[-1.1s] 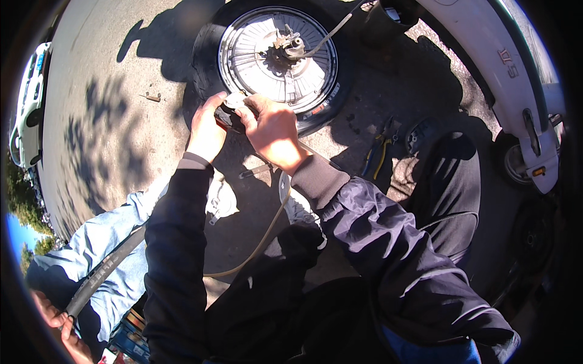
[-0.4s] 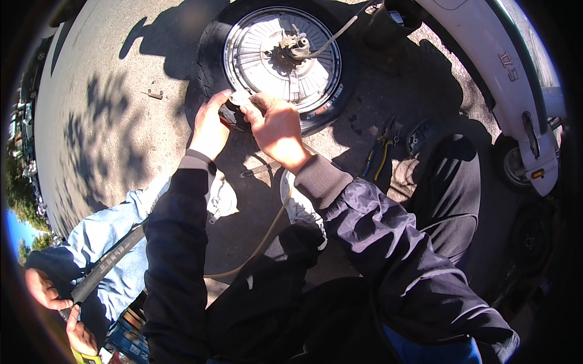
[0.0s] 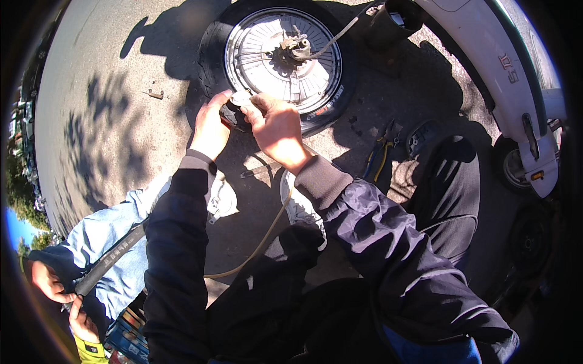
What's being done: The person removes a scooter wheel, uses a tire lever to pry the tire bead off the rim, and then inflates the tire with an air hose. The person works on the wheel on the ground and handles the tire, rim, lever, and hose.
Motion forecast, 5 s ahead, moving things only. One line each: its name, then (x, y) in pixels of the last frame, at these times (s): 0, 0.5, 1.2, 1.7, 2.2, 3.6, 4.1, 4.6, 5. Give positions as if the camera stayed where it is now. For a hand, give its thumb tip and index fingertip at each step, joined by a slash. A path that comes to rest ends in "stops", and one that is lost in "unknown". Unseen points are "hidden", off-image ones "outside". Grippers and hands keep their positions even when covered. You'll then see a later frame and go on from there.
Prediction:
right hand: (245, 106)/(251, 103) (245, 106)/(251, 106) (244, 106)/(250, 102) (245, 106)/(250, 103) (245, 106)/(251, 105) (244, 106)/(251, 104) (244, 105)/(253, 106) (243, 106)/(255, 105) (283, 126)/(298, 112)

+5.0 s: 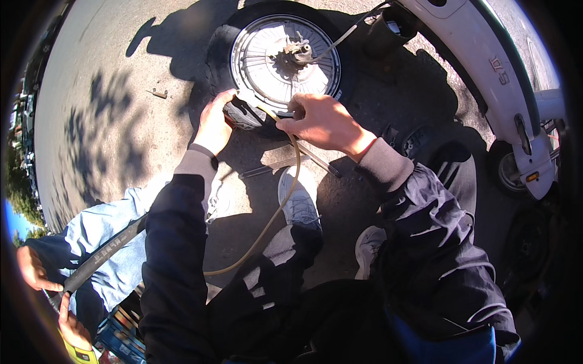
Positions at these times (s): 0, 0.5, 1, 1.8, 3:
yellow air hose: (281, 209) (288, 200) stops
left hand: (227, 92)/(236, 89) (227, 90)/(236, 88) (222, 65)/(214, 73) (222, 68)/(225, 72) (224, 66)/(225, 71)
right hand: (284, 126)/(298, 114) (421, 106)/(426, 111) (416, 101)/(420, 107) (434, 111)/(436, 118) (436, 113)/(437, 119)

